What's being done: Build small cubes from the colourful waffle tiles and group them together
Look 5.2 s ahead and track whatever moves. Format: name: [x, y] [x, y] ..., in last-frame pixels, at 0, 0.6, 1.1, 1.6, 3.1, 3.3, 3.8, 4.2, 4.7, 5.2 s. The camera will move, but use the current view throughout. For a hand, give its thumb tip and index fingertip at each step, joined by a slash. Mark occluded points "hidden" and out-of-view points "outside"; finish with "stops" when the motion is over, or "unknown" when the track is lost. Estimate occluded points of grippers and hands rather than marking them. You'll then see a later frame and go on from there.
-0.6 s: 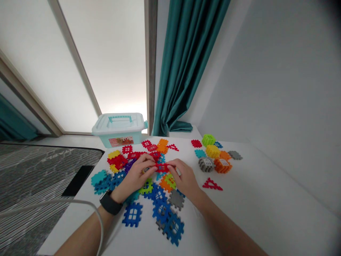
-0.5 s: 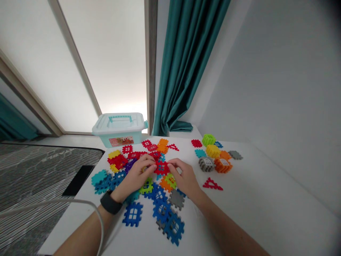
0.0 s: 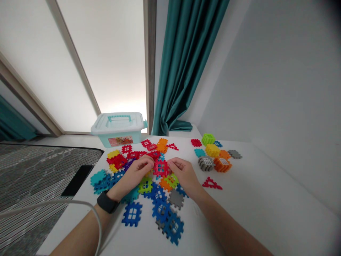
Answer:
red window waffle tile: [161, 169] [161, 169] [162, 165] [160, 165] [184, 148] [192, 145] [196, 139] [197, 140] stops
left hand: [155, 164]/[152, 172] [156, 165]/[153, 170] [155, 165]/[156, 165] [158, 173]/[155, 160] [181, 154]/[179, 145] [190, 150]/[188, 143] [195, 143]/[192, 139] stops
right hand: [167, 163]/[166, 168] [167, 162]/[168, 169] [170, 166]/[165, 165] [162, 175]/[162, 161] [207, 153]/[202, 150] [219, 151]/[214, 148] [229, 153]/[224, 150] stops

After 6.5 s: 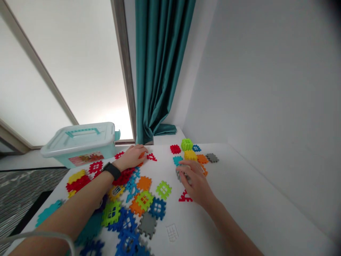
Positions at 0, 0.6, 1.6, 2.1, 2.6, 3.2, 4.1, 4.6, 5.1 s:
solid orange waffle tile: hidden [135, 163] [155, 177] [160, 179] [160, 178] [161, 181] [163, 178] [161, 179] [160, 179]
left hand: [147, 157]/[149, 156] [137, 170]/[142, 161] [159, 187]/[157, 169] [160, 189]/[160, 171] [158, 185]/[157, 171] [159, 186]/[158, 174] [156, 183]/[156, 175] [153, 178]/[156, 174] [152, 175]/[154, 174]
right hand: [182, 173]/[176, 171] [168, 185]/[162, 185] [167, 187]/[163, 176] [170, 183]/[166, 179] [170, 185]/[166, 179] [169, 187]/[166, 175] [171, 186]/[168, 174] [169, 185]/[165, 176] [170, 185]/[166, 173]

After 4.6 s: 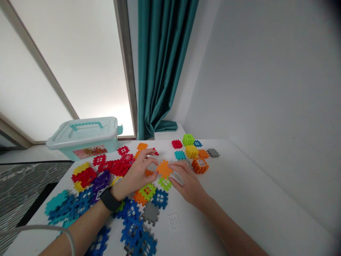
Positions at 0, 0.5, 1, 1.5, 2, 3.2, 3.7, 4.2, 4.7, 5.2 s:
solid orange waffle tile: [165, 169] [164, 169] [166, 173] [169, 169] [165, 170] [169, 171] [178, 166] [195, 154] [206, 150] [203, 152]
left hand: [156, 170]/[159, 167] [155, 168]/[157, 166] [156, 169]/[159, 169] [162, 179]/[162, 168] [157, 170]/[161, 166] [163, 179]/[163, 166] [173, 174]/[171, 161] [174, 169]/[174, 162] [172, 174]/[171, 169] [171, 175]/[170, 169]
right hand: [171, 177]/[168, 168] [173, 176]/[168, 165] [171, 181]/[167, 165] [172, 179]/[173, 171] [171, 178]/[169, 170] [173, 179]/[171, 173] [180, 173]/[178, 166] [198, 162]/[198, 154] [209, 154]/[208, 150] [205, 158]/[204, 153]

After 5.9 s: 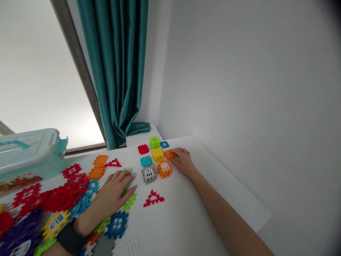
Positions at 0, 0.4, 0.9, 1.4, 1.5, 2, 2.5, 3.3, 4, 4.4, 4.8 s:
red window waffle tile: [54, 200] [54, 200] [54, 200] [54, 200] [54, 200] hidden hidden hidden [62, 218] [74, 219] [81, 209]
left hand: [134, 189]/[135, 181] [134, 189]/[135, 181] [134, 189]/[135, 182] [112, 185]/[116, 178] [103, 189]/[107, 181] [59, 208]/[67, 203] [45, 217]/[55, 207] [56, 218]/[56, 216] [43, 220]/[50, 220] [52, 220]/[58, 220] [56, 219]/[58, 228]
right hand: [172, 159]/[170, 153] [172, 159]/[169, 154] [174, 158]/[170, 154] [147, 169]/[141, 167] [138, 173]/[132, 171] [95, 196]/[89, 196] [79, 224]/[70, 219] [83, 223]/[73, 224] [82, 220]/[76, 208] [81, 218]/[79, 209] [84, 213]/[84, 198]

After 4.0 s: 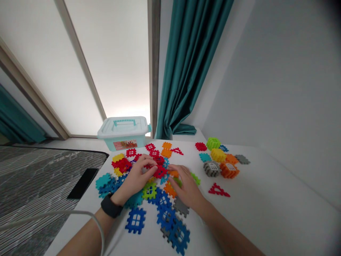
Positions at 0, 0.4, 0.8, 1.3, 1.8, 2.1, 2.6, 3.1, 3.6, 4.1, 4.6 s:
red window waffle tile: [159, 171] [164, 176] [168, 172] [166, 178] [168, 170] [168, 168] [167, 171] [168, 171] [168, 172] stops
left hand: [156, 166]/[158, 168] [160, 168]/[161, 171] [161, 169]/[160, 176] [163, 173]/[164, 173] [164, 177]/[162, 167] [162, 175]/[164, 164] [161, 178]/[163, 165] [162, 179]/[164, 165] [162, 179]/[163, 166] [163, 172]/[163, 177] [162, 170]/[160, 179]
right hand: [171, 178]/[167, 169] [171, 176]/[168, 171] [173, 174]/[171, 165] [173, 175]/[169, 174] [175, 169]/[176, 171] [174, 171]/[175, 161] [172, 178]/[171, 165] [171, 179]/[170, 167] [172, 179]/[170, 169] [176, 173]/[174, 174] [174, 173]/[173, 178]

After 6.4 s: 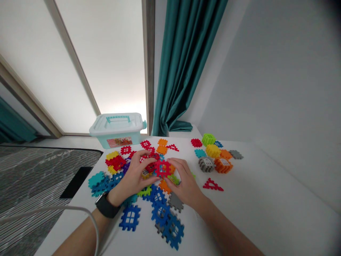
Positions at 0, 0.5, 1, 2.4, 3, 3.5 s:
red window waffle tile: [163, 169] [163, 167] [164, 167] [197, 140] stops
left hand: [158, 176]/[157, 162] [155, 175]/[157, 161] [154, 172]/[159, 162] [194, 142]/[194, 139] stops
right hand: [167, 177]/[166, 161] [167, 176]/[164, 160] [168, 175]/[165, 158] [224, 157]/[219, 149] stops

